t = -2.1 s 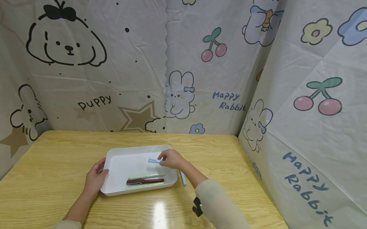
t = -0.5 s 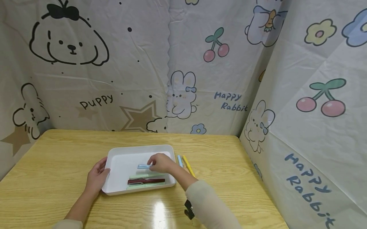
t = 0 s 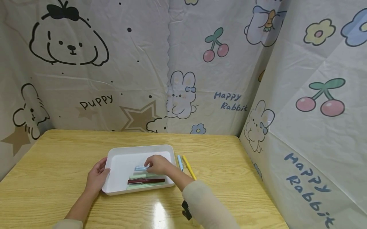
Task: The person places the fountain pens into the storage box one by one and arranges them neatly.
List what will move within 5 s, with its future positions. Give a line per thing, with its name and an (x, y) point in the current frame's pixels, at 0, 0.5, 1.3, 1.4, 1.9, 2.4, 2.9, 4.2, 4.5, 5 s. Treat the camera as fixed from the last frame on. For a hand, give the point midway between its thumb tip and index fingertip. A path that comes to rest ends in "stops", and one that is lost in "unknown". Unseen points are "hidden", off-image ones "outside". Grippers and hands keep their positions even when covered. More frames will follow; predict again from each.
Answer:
right hand: (148, 167) (146, 168) (145, 169) (145, 169) (144, 169) (144, 170) (143, 170) (148, 162) (150, 159) (156, 153)

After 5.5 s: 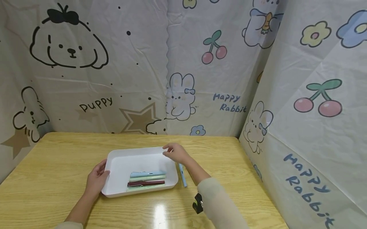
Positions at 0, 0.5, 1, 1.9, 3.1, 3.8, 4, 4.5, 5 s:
yellow fountain pen: (190, 171) (190, 171) (190, 171) (190, 171) (190, 166) (191, 164) (192, 163) (193, 163) (192, 159)
right hand: (164, 150) (172, 148) (181, 152) (186, 160) (186, 163) (187, 161) (188, 160) (188, 160) (187, 157)

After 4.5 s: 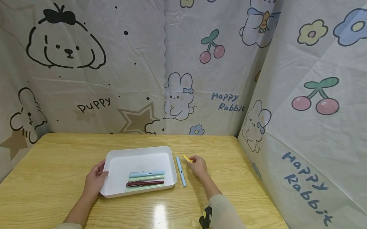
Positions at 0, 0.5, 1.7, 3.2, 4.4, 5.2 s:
yellow fountain pen: (192, 162) (191, 159) (180, 157) (169, 156) (156, 157) (150, 161)
right hand: (187, 159) (186, 156) (174, 156) (163, 156) (152, 156) (146, 161)

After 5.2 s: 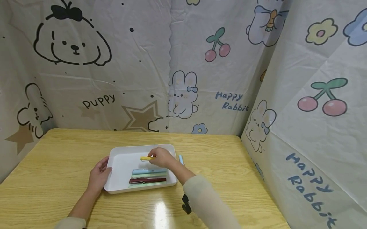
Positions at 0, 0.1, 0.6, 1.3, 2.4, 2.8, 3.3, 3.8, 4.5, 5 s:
yellow fountain pen: (154, 159) (153, 159) (151, 161) (150, 162) (148, 165) stops
right hand: (150, 158) (149, 159) (147, 160) (146, 162) (144, 164) stops

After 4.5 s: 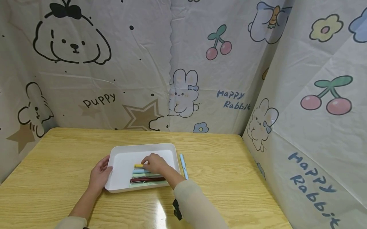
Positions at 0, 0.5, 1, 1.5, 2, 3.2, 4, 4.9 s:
right hand: (143, 164) (144, 163) (145, 159) (150, 154) (159, 150) (181, 152) (184, 157) (182, 160)

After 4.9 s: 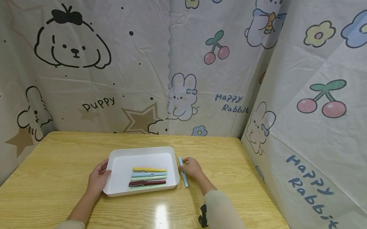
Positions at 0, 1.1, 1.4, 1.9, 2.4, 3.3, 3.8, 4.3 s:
light blue fountain pen: (183, 172) (187, 166) (189, 165) (190, 163) (189, 159) (183, 155) (179, 155) (177, 155)
right hand: (181, 163) (183, 164) (185, 163) (185, 161) (186, 158) (181, 154) (177, 154) (175, 154)

